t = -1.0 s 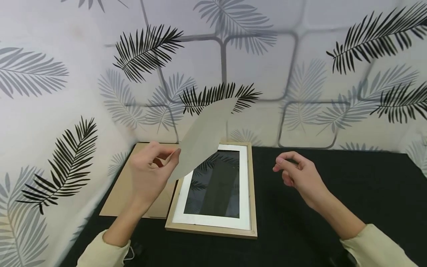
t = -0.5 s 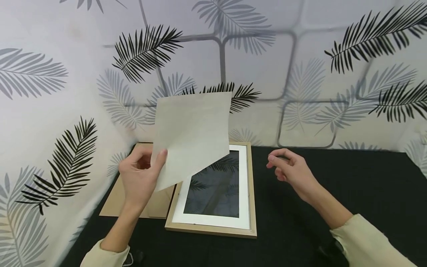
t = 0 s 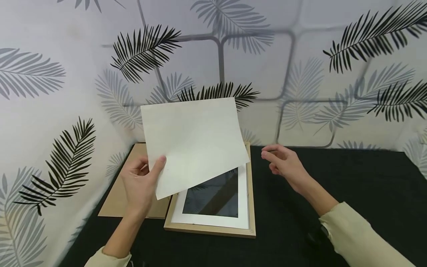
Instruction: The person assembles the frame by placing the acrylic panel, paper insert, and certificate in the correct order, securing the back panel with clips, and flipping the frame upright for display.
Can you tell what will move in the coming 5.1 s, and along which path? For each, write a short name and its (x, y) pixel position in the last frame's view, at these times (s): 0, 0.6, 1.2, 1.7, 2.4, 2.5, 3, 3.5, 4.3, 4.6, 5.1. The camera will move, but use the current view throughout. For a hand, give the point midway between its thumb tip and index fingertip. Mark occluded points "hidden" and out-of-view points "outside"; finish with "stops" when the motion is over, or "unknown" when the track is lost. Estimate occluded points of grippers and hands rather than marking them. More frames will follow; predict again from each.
white-backed certificate sheet: (193, 142) (195, 143) (202, 145) (210, 155) (218, 164) (219, 164) (218, 170) (219, 185) (214, 183) stops
left hand: (168, 158) (169, 159) (171, 160) (166, 151) (175, 161) (176, 163) (181, 180) (187, 191) (183, 194) stops
right hand: (260, 151) (255, 147) (252, 154) (259, 155) (264, 151) (262, 151) (249, 166) (249, 168) (244, 165) (244, 167) (243, 169)

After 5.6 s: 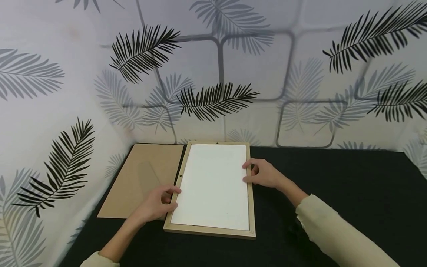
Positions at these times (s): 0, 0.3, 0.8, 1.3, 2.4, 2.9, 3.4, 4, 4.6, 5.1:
brown back panel with stand: (142, 179) (142, 179) (142, 179) (142, 179) (142, 179) (143, 181) (144, 182) (145, 180) (146, 178) (139, 169)
left hand: (183, 194) (184, 192) (172, 191) (129, 198) (116, 203) (117, 202) (116, 202) (115, 199) (116, 194) (105, 186)

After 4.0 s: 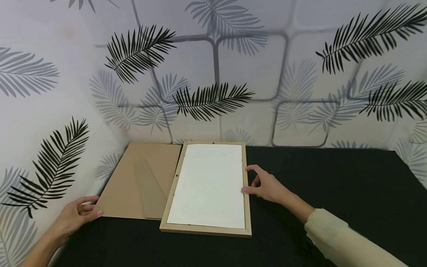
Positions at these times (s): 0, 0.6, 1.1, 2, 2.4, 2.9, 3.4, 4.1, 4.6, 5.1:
brown back panel with stand: (140, 179) (141, 178) (135, 168) (188, 174) (193, 178) (201, 184) (209, 183) stops
left hand: (110, 199) (112, 195) (100, 186) (149, 190) (155, 194) (166, 199) (175, 200) (176, 196) (181, 176) (182, 174)

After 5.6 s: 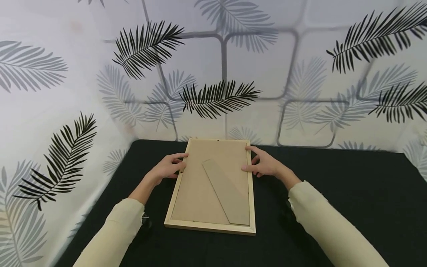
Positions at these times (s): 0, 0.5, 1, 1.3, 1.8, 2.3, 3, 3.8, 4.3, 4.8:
left hand: (190, 157) (193, 158) (188, 163) (187, 167) (186, 167) (186, 167) (188, 163) (189, 160) (190, 162) (192, 163)
right hand: (243, 155) (245, 156) (236, 148) (234, 148) (231, 150) (230, 152) (246, 160) stops

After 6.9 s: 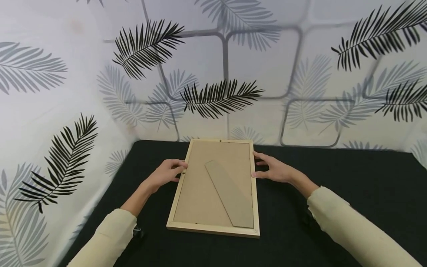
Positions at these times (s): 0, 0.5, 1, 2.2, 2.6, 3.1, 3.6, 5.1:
left hand: (190, 163) (190, 166) (192, 156) (194, 155) (190, 166) (191, 171) (192, 163) (190, 174)

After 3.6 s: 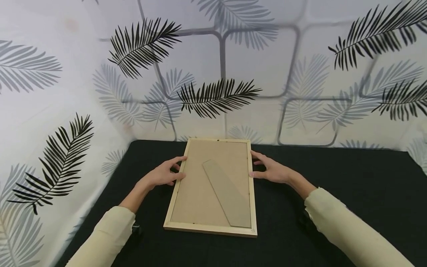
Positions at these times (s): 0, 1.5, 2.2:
left hand: (189, 163) (187, 174) (187, 166)

